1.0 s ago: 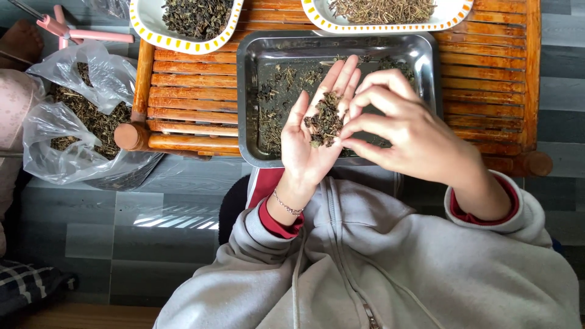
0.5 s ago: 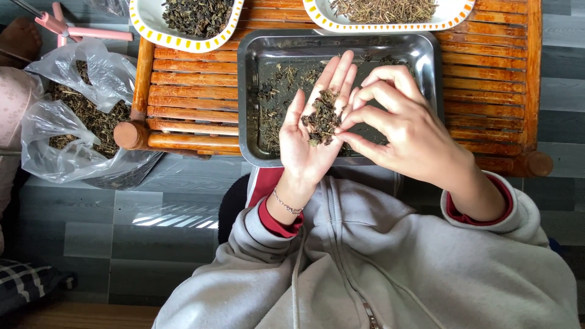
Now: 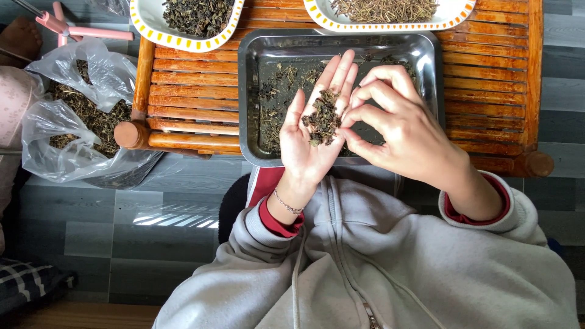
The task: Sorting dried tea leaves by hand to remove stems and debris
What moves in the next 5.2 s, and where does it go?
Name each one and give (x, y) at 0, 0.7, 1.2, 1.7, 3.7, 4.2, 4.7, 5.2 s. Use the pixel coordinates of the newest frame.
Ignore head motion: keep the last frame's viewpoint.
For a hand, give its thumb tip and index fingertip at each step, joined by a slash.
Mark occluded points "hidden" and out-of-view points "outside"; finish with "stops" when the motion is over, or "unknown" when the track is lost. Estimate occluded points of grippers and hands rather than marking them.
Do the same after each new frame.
right hand: (341, 130)/(349, 123) (347, 118)/(353, 109) (366, 60)/(374, 69) (408, 3)/(402, 3) unknown

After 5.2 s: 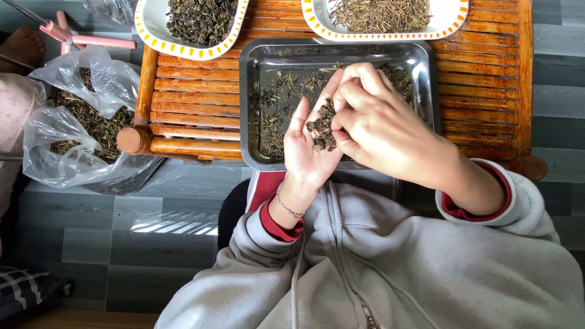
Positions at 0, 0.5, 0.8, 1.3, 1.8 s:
right hand: (332, 131)/(347, 132) (337, 129)/(344, 120) (348, 104)/(354, 97) (350, 98)/(354, 85) (345, 105)/(349, 94)

